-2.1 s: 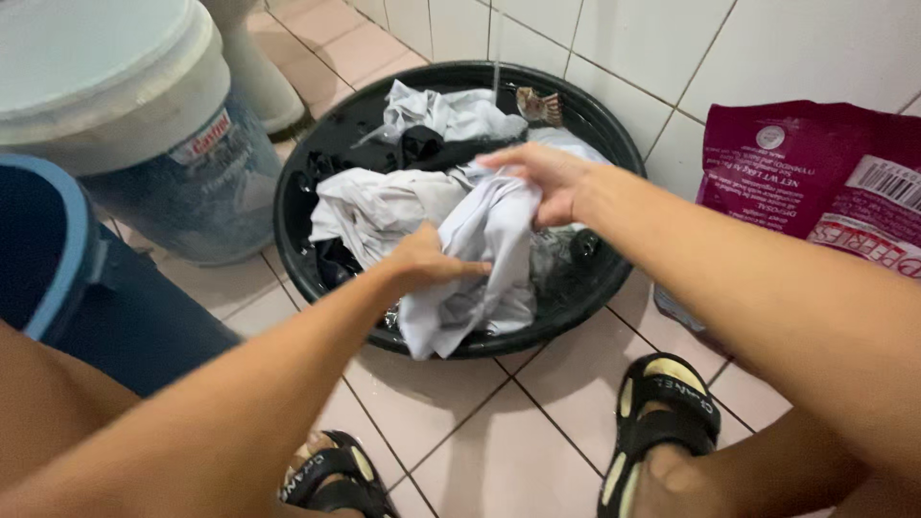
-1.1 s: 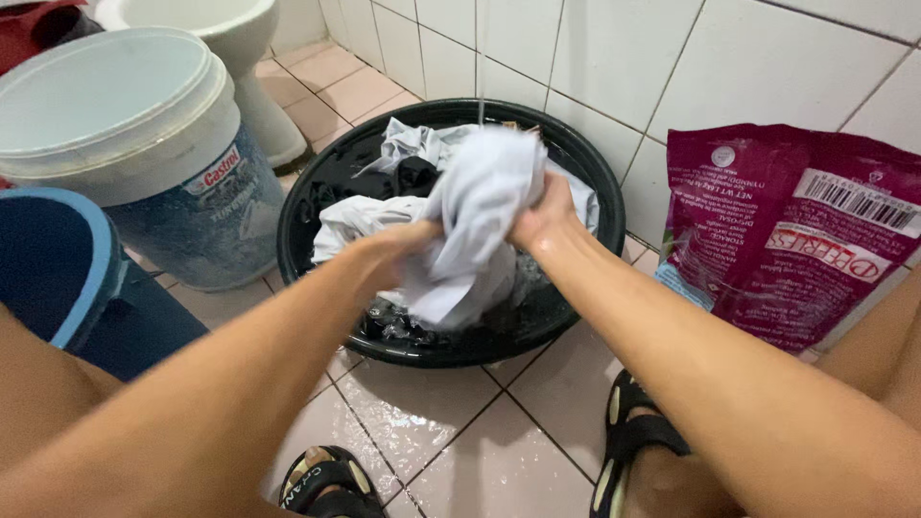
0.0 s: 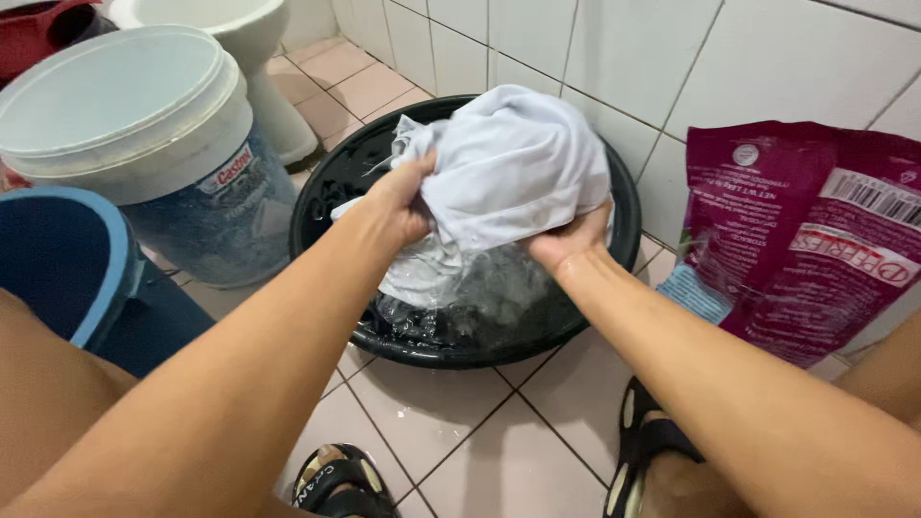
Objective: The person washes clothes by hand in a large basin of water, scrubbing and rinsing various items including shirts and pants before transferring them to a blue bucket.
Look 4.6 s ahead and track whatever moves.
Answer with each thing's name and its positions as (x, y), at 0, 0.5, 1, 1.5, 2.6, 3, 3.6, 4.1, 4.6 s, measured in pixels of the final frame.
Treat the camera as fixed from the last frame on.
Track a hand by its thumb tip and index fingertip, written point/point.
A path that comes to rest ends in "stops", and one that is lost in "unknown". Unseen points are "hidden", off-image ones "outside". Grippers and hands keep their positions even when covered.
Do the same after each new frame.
white collared shirt: (511, 173) (486, 144) (483, 214) (493, 238) (508, 225) (475, 257) (464, 294) (450, 274) (470, 264)
left hand: (436, 149)/(461, 154) (400, 122)/(430, 98) (416, 102)/(432, 111) (479, 230)/(450, 199) (457, 173)/(461, 174) (438, 171)/(473, 193) (427, 248)/(400, 255) (417, 195)/(455, 223) (420, 227)/(433, 227)
right hand: (583, 159)/(539, 138) (591, 193)/(557, 166) (575, 162)/(549, 176) (521, 226)/(521, 204) (530, 105)/(527, 123) (491, 228)/(475, 238) (486, 258)/(491, 253) (465, 298)/(474, 254) (529, 188)/(523, 182)

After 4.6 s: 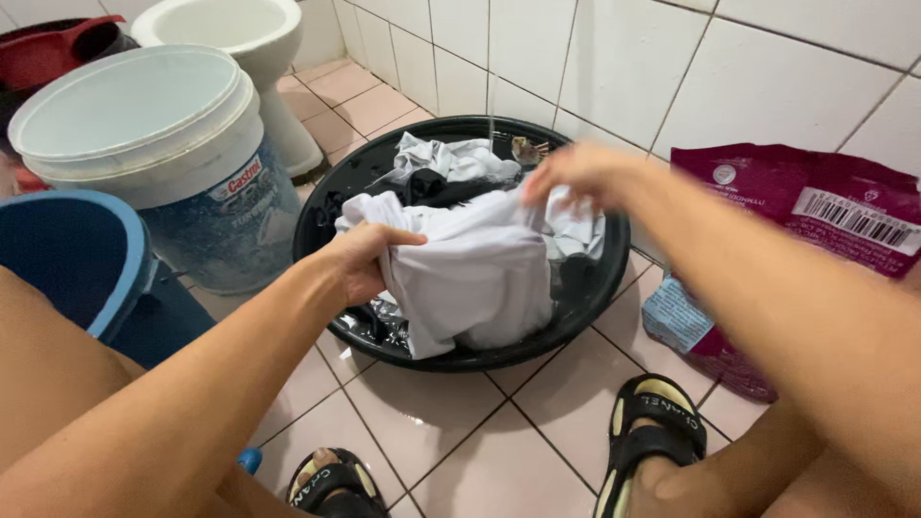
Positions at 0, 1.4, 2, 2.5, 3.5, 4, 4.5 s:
white collared shirt: (472, 270) (504, 225) (480, 253) (482, 275) (495, 246) (483, 241) (511, 264)
left hand: (426, 234)/(437, 235) (510, 231)/(445, 220) (401, 224)/(429, 235) (422, 272)/(406, 293) (387, 223)/(383, 227) (543, 311)/(541, 296) (482, 293)/(451, 271)
right hand: (528, 200)/(522, 195) (515, 122)/(490, 139) (545, 173)/(545, 164) (492, 320)/(489, 315) (603, 147)/(602, 150) (519, 264)/(528, 268) (541, 211)/(529, 219)

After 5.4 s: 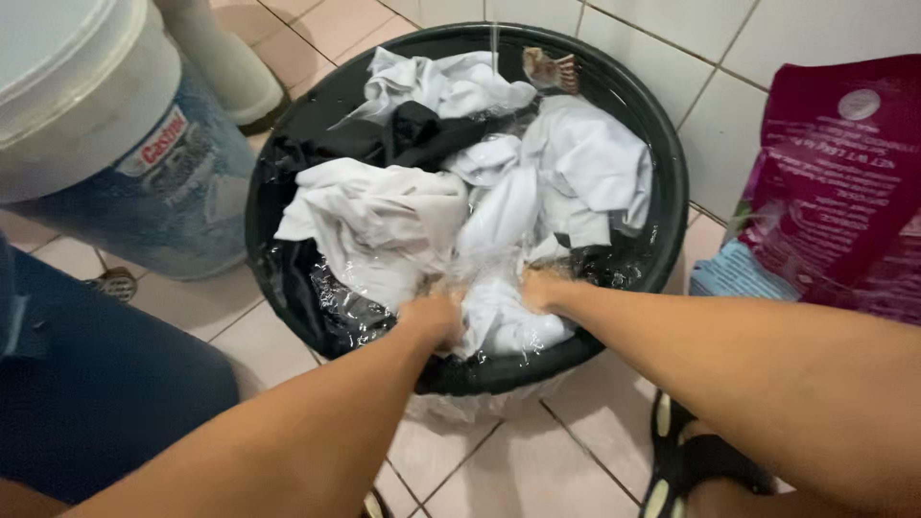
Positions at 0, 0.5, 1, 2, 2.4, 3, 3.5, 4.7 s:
white collared shirt: (498, 273) (479, 269) (519, 170) (533, 269) (517, 281) (522, 273) (525, 211) (567, 175)
left hand: (457, 344)/(458, 296) (352, 279)/(370, 275) outside (499, 308)/(495, 267) (498, 255)/(493, 233) (517, 357)/(490, 277) (562, 309)/(503, 179) outside
right hand: (522, 287)/(526, 286) (580, 234)/(548, 211) outside (545, 293)/(522, 270) (533, 260)/(525, 255) (528, 300)/(526, 264) (486, 95)/(471, 99) (467, 278)/(515, 185)

